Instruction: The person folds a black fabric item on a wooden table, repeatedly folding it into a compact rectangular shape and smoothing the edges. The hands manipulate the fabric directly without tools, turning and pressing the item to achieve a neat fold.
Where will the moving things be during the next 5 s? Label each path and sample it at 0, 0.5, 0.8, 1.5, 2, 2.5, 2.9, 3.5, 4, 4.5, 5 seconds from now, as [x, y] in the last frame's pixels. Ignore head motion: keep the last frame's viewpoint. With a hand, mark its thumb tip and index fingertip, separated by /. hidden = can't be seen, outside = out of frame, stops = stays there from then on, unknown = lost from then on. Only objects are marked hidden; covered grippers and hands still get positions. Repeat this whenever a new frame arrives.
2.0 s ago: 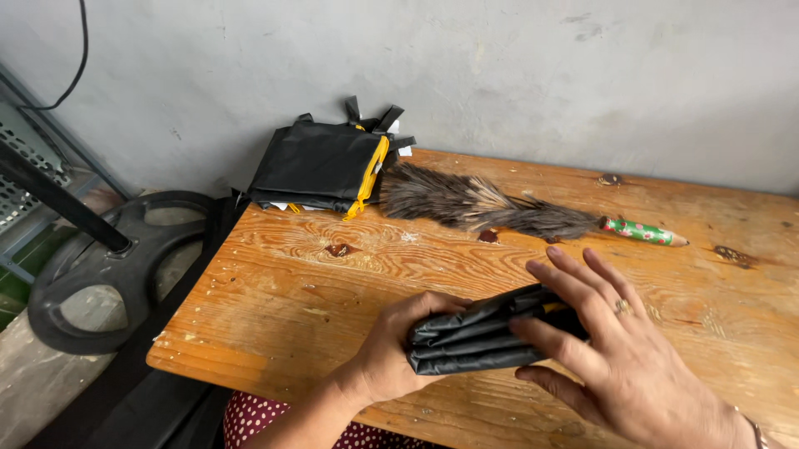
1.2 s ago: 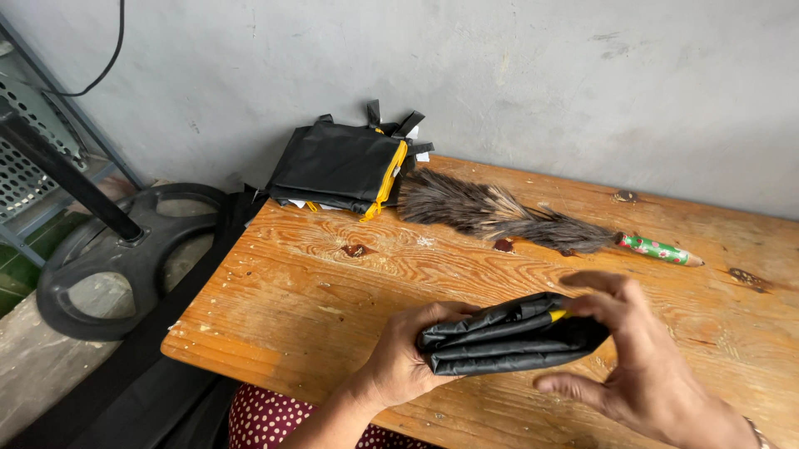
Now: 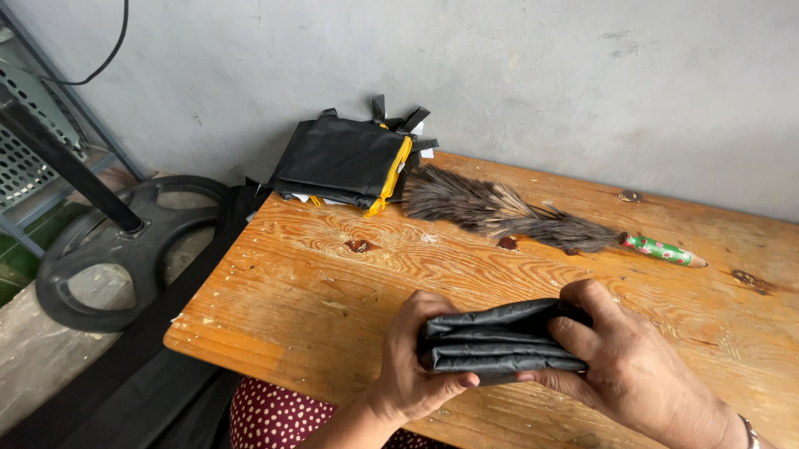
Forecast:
folded black fabric bundle: [502, 342] [498, 343] [515, 344] [488, 346] [496, 356] [495, 354] [494, 339] [544, 293] [533, 295] [542, 318] [542, 327]
left hand: [470, 386]/[459, 322] [453, 348]/[437, 315] [471, 247]/[455, 274] [462, 268]/[456, 248] [523, 310]/[527, 275] [508, 313]/[490, 260] [484, 289]/[434, 278] [522, 319]/[481, 266] [514, 327]/[485, 268] [522, 348]/[496, 290] [521, 351]/[502, 306]
right hand: [531, 377]/[549, 335] [529, 366]/[551, 329] [540, 265]/[593, 295] [482, 363]/[503, 282] [475, 377]/[497, 290] [488, 369]/[508, 289] [513, 322]/[548, 269] [552, 334]/[604, 272] [545, 339]/[605, 271] [558, 361]/[584, 305] [539, 366]/[569, 314]

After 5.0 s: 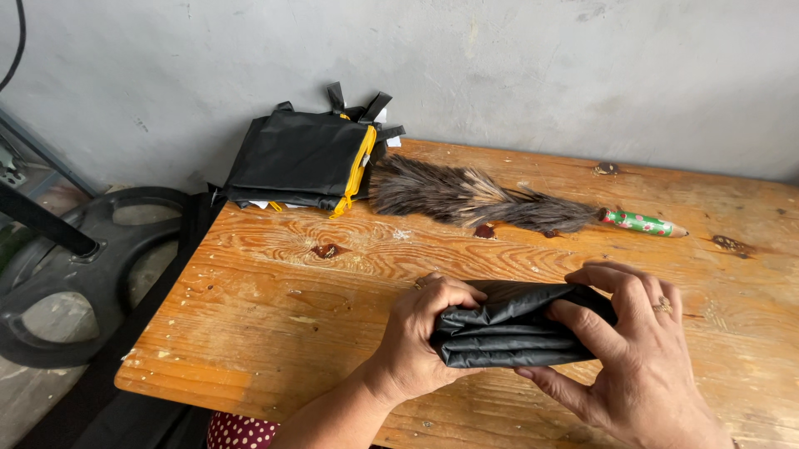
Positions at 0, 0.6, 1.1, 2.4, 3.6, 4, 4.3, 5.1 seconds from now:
folded black fabric bundle: [522, 326] [520, 314] [487, 288] [502, 290] [523, 299] stops
left hand: [501, 356]/[477, 307] [495, 344]/[476, 293] [424, 353]/[451, 312] [470, 309]/[452, 255] [501, 339]/[465, 298] [501, 337]/[493, 284] [503, 325]/[472, 299] [533, 345]/[475, 279]
right hand: [522, 367]/[550, 309] [556, 339]/[580, 305] [506, 398]/[516, 352] [542, 329]/[580, 260] [539, 347]/[568, 317] [539, 349]/[568, 314] [540, 352]/[564, 316] [573, 299]/[575, 288]

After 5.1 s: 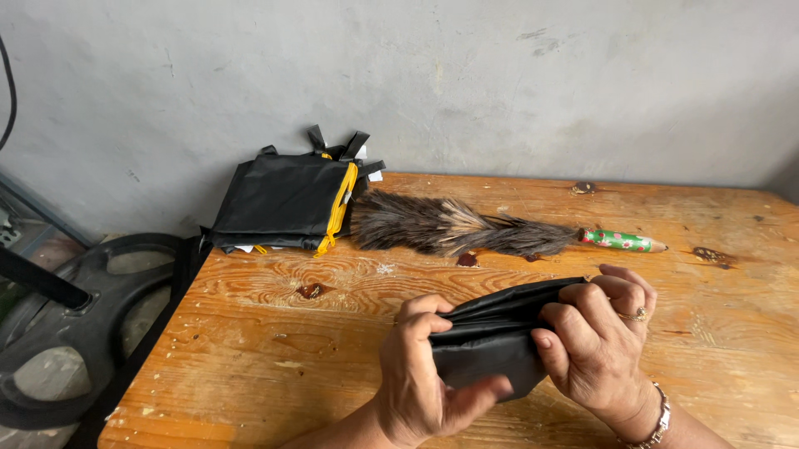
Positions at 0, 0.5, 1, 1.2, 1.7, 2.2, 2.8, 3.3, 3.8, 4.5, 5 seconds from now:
folded black fabric bundle: [499, 339] [491, 332] [493, 332] [492, 331] [497, 333] [495, 333] [500, 342] [497, 335] [508, 318] [456, 325] [472, 363]
left hand: [502, 389]/[443, 322] [449, 314]/[430, 299] [444, 315]/[424, 298] [447, 315]/[434, 299] [446, 314]/[437, 307] [446, 316]/[436, 307] [453, 325]/[443, 317] [450, 313]/[440, 302] [498, 347]/[447, 268] [422, 286]/[418, 268] [449, 301]/[460, 299]
right hand: [542, 336]/[547, 321] [518, 342]/[549, 298] [517, 347]/[555, 301] [513, 345]/[539, 308] [526, 340]/[560, 293] [541, 332]/[560, 259] [536, 272]/[545, 293] [555, 268]/[548, 272] [586, 238]/[576, 253] [534, 265]/[525, 268] [469, 368]/[474, 298]

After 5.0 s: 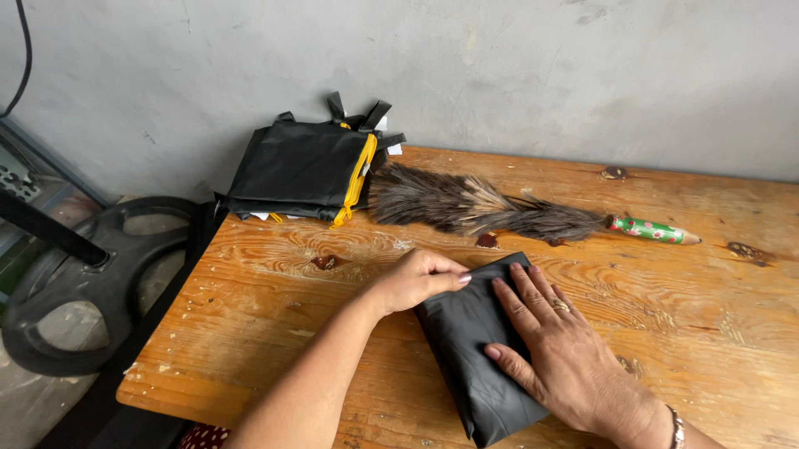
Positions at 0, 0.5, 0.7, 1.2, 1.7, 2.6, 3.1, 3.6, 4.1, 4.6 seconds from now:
folded black fabric bundle: [489, 347] [503, 330] [510, 327] [514, 323] [516, 324] [517, 326] [520, 324] [516, 329] [525, 335] [517, 330]
left hand: [469, 282]/[479, 282] [482, 288]/[452, 312] [487, 294]/[478, 300] [474, 277]/[448, 314] [451, 379]/[448, 357] [454, 378]/[451, 361] [457, 363]/[435, 375] [487, 356]/[458, 365] [494, 335]/[445, 336] [500, 279]/[476, 277]
right hand: [488, 351]/[496, 281] [498, 332]/[528, 275] [498, 339]/[545, 275] [499, 339]/[550, 268] [500, 343]/[540, 263] [496, 350]/[543, 269] [492, 339]/[544, 265] [510, 322]/[542, 289] [515, 308]/[549, 297] [534, 298]/[535, 279]

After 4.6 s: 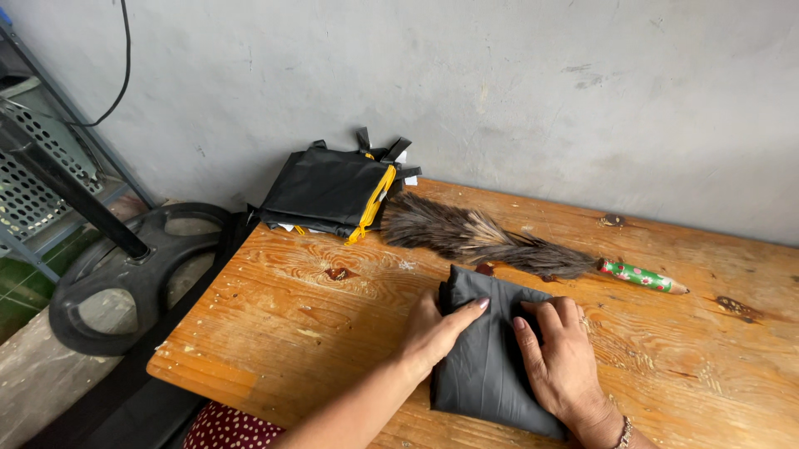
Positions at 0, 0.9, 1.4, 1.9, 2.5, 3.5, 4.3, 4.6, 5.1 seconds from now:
folded black fabric bundle: [499, 350] [540, 348] [543, 354] [549, 348] [560, 340] [525, 338] [612, 330] [590, 356] [568, 341]
left hand: [486, 301]/[467, 299] [511, 387]/[492, 316] [570, 312]/[559, 309] [517, 322]/[520, 327] [553, 356]/[533, 333] [519, 279]/[470, 257] [591, 333]/[592, 291] [594, 327]/[585, 304] [571, 397]/[549, 365]
right hand: [519, 323]/[523, 307] [637, 325]/[601, 307] [634, 317]/[597, 315] [622, 308]/[603, 332] [621, 300]/[609, 325] [562, 285]/[572, 295] [638, 319]/[586, 312] [663, 302]/[620, 312] [653, 304]/[626, 332]

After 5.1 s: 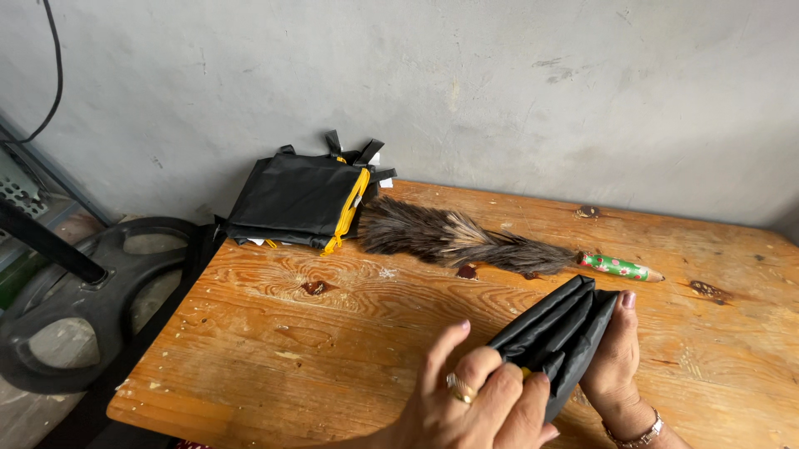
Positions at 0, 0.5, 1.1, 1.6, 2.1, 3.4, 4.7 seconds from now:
folded black fabric bundle: [552, 345] [546, 345] [537, 333] [526, 332] [527, 329] [534, 335] [485, 381]
left hand: [561, 415]/[536, 381] [540, 386]/[525, 397] [554, 376]/[524, 373] [529, 378]/[528, 360] [548, 393]/[555, 336] [554, 392]/[515, 379] [460, 363]/[454, 304]
right hand: [631, 296]/[607, 326] [620, 295]/[600, 332] [606, 297]/[587, 337] [600, 298]/[581, 340] [600, 295]/[583, 341] [603, 295]/[591, 338] [449, 263]/[459, 272]

